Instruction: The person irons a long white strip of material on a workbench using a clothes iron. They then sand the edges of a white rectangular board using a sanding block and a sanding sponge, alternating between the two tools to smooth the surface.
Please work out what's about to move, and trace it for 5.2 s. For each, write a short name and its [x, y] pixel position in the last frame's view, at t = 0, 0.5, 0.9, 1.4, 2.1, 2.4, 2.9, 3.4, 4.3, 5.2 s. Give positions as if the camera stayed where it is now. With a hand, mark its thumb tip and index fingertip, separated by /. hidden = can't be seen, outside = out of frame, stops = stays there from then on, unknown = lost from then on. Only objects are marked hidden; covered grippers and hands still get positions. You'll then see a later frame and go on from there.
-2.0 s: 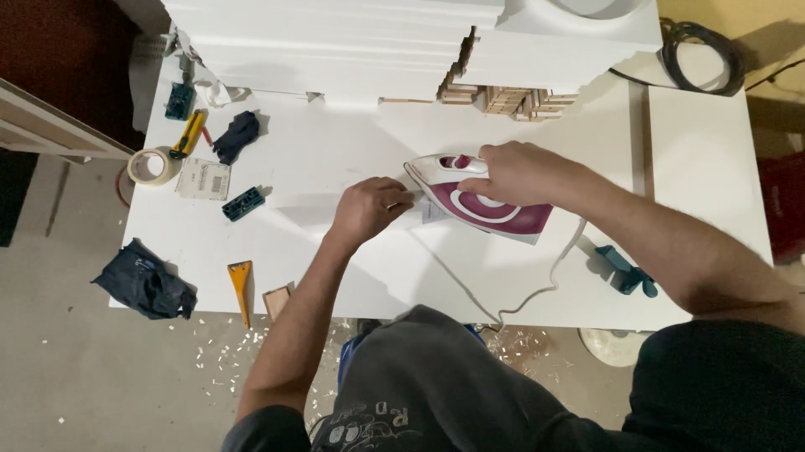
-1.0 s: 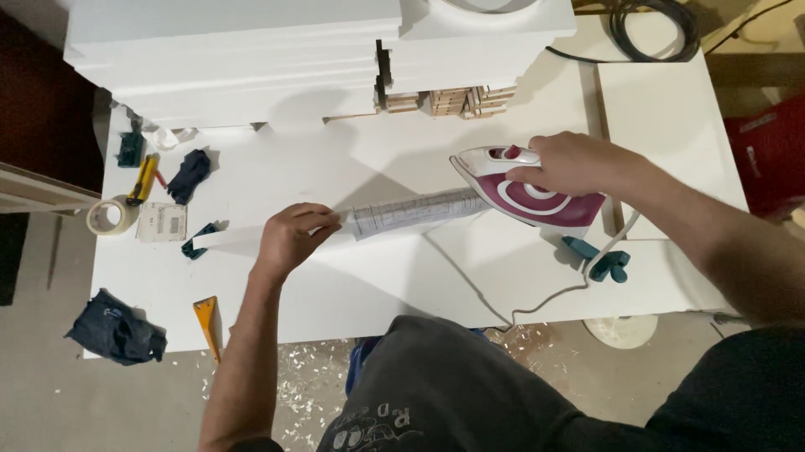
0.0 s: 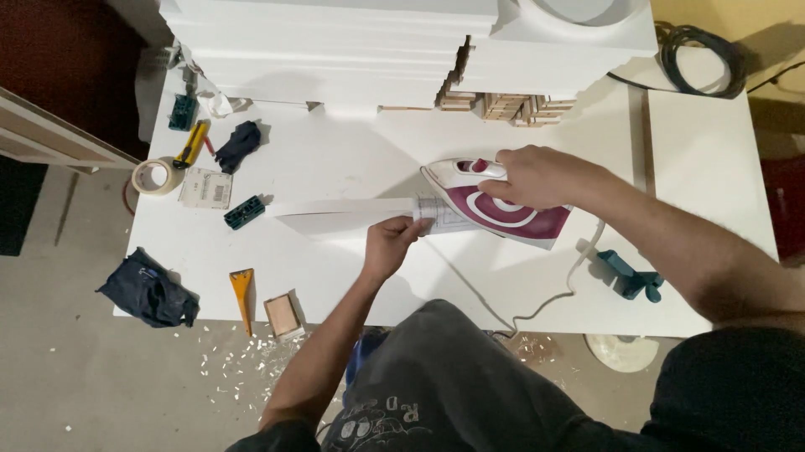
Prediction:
purple and white clothes iron: [498, 203] [416, 209] [364, 209] [431, 205] [362, 212] [345, 213] [432, 209] [339, 213] [401, 208] [441, 212]
folded printed paper sheet: [450, 217] [354, 227] [197, 246] stops
white rectangular board: [421, 221] [421, 221] [421, 221] [399, 227] [407, 237] [405, 240] [391, 231] [394, 237] [384, 234] [379, 236]
left hand: [428, 222]/[424, 229] [360, 224]/[359, 233] [294, 220]/[283, 221] [292, 213]/[297, 211] stops
right hand: [488, 183]/[511, 183] [402, 187]/[429, 187] [345, 191]/[377, 189] [413, 186]/[446, 187] [340, 191]/[372, 190] [322, 195]/[359, 187] [415, 188]/[452, 193] [316, 195]/[355, 193] [381, 188]/[413, 189] [425, 188]/[460, 192]

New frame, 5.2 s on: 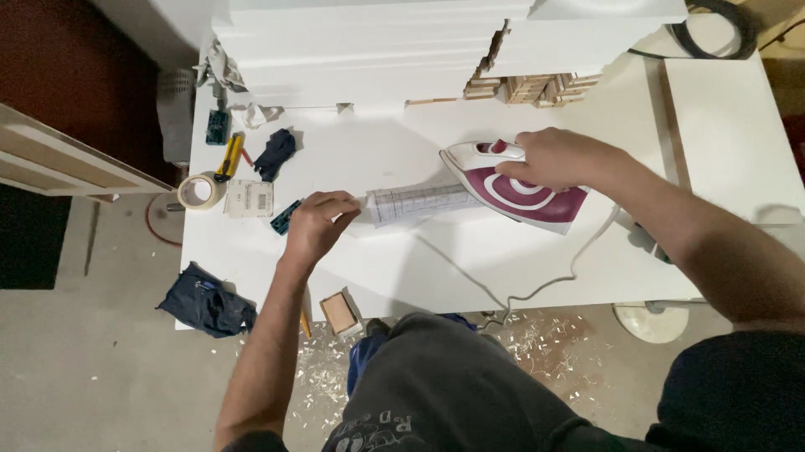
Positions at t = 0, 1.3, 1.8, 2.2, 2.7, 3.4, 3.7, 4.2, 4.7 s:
purple and white clothes iron: [516, 187] [379, 205] [316, 211] [331, 209] [322, 208] [331, 209] [348, 209] [357, 209] [343, 217]
folded printed paper sheet: [428, 203] [369, 213] [349, 223] [348, 219] [343, 220] [343, 221] [352, 217] [354, 216] [347, 222]
white rectangular board: [453, 218] [468, 213] stops
left hand: [356, 211]/[359, 205] [350, 225]/[346, 228] [351, 235]/[347, 224] [349, 236]/[345, 221] [344, 228]/[344, 222] [346, 228]/[347, 223] [346, 228]/[346, 222] [343, 226]/[345, 223] [358, 223]/[362, 223]
right hand: [501, 165]/[530, 166] [395, 181]/[427, 177] [349, 187]/[376, 182] [360, 186]/[393, 180] [347, 189]/[383, 180] [351, 190]/[386, 180] [369, 185]/[403, 180] [376, 183]/[409, 179] [359, 191]/[390, 183]

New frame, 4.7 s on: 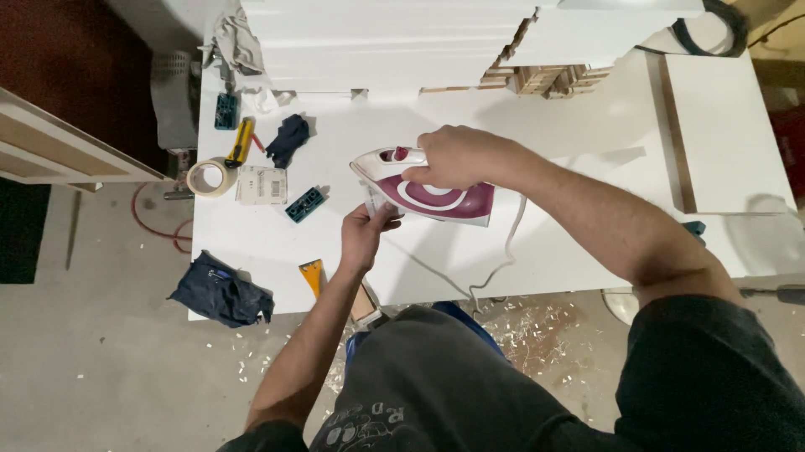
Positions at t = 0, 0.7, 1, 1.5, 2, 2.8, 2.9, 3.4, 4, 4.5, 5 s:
purple and white clothes iron: [425, 187] [551, 167] [611, 158] [712, 145] [751, 140] [666, 148] [656, 149] [641, 163] [631, 169] stops
folded printed paper sheet: [382, 203] [442, 193] [470, 187] [498, 182] [501, 180] [515, 133] stops
white rectangular board: [496, 198] [496, 198] [496, 198] [496, 198] [496, 198] [496, 198] [496, 198] [496, 198] [496, 198] [496, 198] [480, 194]
small wooden sanding block: [362, 304] [362, 304] [362, 304] [362, 304] [362, 304] [362, 304] [362, 304] [354, 292] [405, 252] [642, 192] [638, 149]
left hand: [392, 205]/[394, 205] [464, 192]/[464, 195] [508, 184]/[505, 187] [529, 182]/[521, 187] [525, 181]/[517, 185] [479, 110]/[438, 96] [412, 167]/[418, 174] [366, 296]/[341, 294] [426, 258]/[400, 240] [396, 226]/[352, 210] [385, 203]/[358, 193]
right hand: [409, 168]/[434, 162] [517, 153]/[533, 151] [566, 145]/[578, 143] [653, 135]/[663, 136] [687, 133]/[701, 137] [637, 167]/[649, 179] [628, 171]/[642, 179] [617, 182]/[631, 191] [518, 268]/[518, 264] [633, 215]/[618, 168] [639, 165]/[631, 142]

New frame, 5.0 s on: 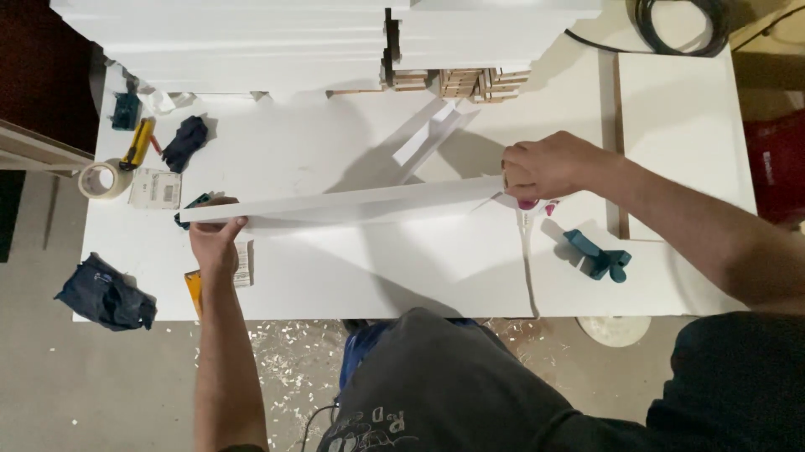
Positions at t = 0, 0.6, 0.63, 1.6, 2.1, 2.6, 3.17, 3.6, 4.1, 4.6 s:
white rectangular board: [358, 211] [362, 205] [361, 207] [379, 220] [355, 208] [347, 211] [353, 211] [365, 205] [385, 207] [386, 213]
small wooden sanding block: [511, 176] [356, 188] [341, 191] [241, 213] [404, 195] [532, 193] [495, 176] [343, 190] [189, 211] [226, 213]
left hand: [248, 217]/[221, 204] [259, 223]/[232, 213] [259, 224]/[231, 214] [271, 219]/[244, 200] [256, 220]/[228, 210] [246, 218]/[215, 206] [248, 218]/[218, 208] [265, 221]/[239, 204] [280, 220]/[254, 200] [271, 219]/[252, 213]
right hand: [509, 195]/[512, 165] [355, 210]/[373, 186] [340, 213]/[359, 187] [253, 227]/[254, 192] [406, 208]/[415, 178] [532, 206]/[538, 183] [492, 201]/[498, 170] [341, 211]/[361, 182] [193, 232]/[212, 200] [234, 225]/[249, 199]

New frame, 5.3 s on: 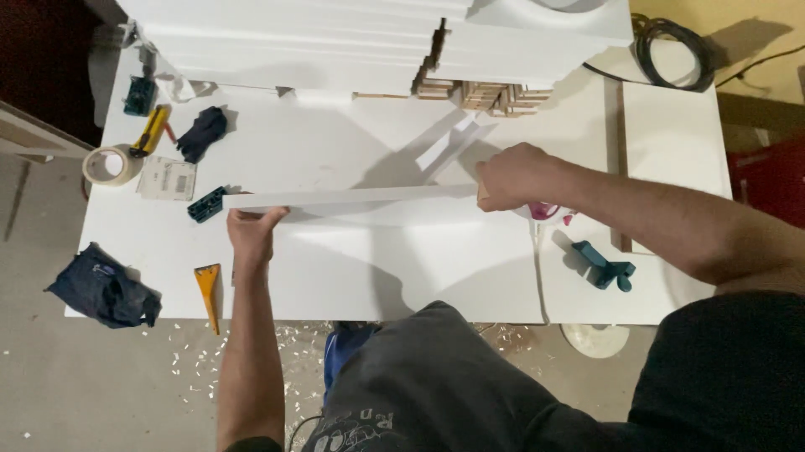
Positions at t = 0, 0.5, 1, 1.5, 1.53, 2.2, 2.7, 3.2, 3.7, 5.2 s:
white rectangular board: [390, 207] [405, 207] [414, 207] [409, 206] [407, 206] [392, 218] [369, 221] [369, 224] [363, 221] [404, 214]
small wooden sanding block: [484, 188] [554, 250] [558, 272] stops
teal edge banding end trimmer: [604, 266] [604, 266] [604, 266] [621, 258] [633, 257] [324, 233] [235, 233] [239, 206] [234, 203] [457, 174]
left hand: [292, 217]/[265, 204] [290, 205]/[257, 186] [287, 204]/[255, 176] [280, 206]/[253, 181] [279, 206]/[256, 184] [265, 219]/[254, 207] [260, 216]/[255, 212] [259, 221]/[255, 213] [228, 184]/[242, 197] [458, 209]/[437, 184]
right hand: [484, 204]/[494, 180] [544, 256]/[545, 255] [577, 246]/[562, 261] [607, 241]/[603, 253] [613, 240]/[612, 248] [348, 244]/[341, 219] [268, 244]/[260, 223] [272, 223]/[279, 196] [271, 221]/[279, 195] [519, 202]/[526, 182]

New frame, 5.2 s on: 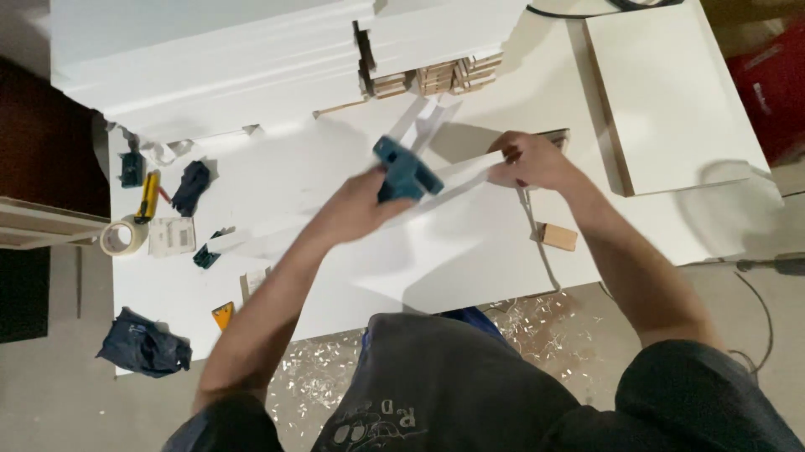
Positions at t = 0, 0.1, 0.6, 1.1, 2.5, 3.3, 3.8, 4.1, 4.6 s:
white rectangular board: [377, 220] [376, 214] [388, 201] [387, 202] [387, 226] [375, 274] [383, 292] [388, 287] [393, 279]
teal edge banding end trimmer: [405, 172] [440, 126] [484, 128] [481, 151] [626, 229] [596, 237] stops
left hand: [415, 205]/[395, 185] [443, 159]/[422, 141] [495, 142]/[466, 136] [469, 171]/[463, 142] [327, 234]/[319, 217] [361, 299]/[353, 300] [350, 302]/[346, 268] [355, 279]/[350, 241] [346, 259]/[343, 227]
right hand: [488, 179]/[493, 157] [484, 176]/[493, 162] [478, 172]/[488, 165] [486, 164]/[491, 161] [642, 226]/[638, 234] [405, 288]/[405, 289] [406, 323]/[413, 330] stops

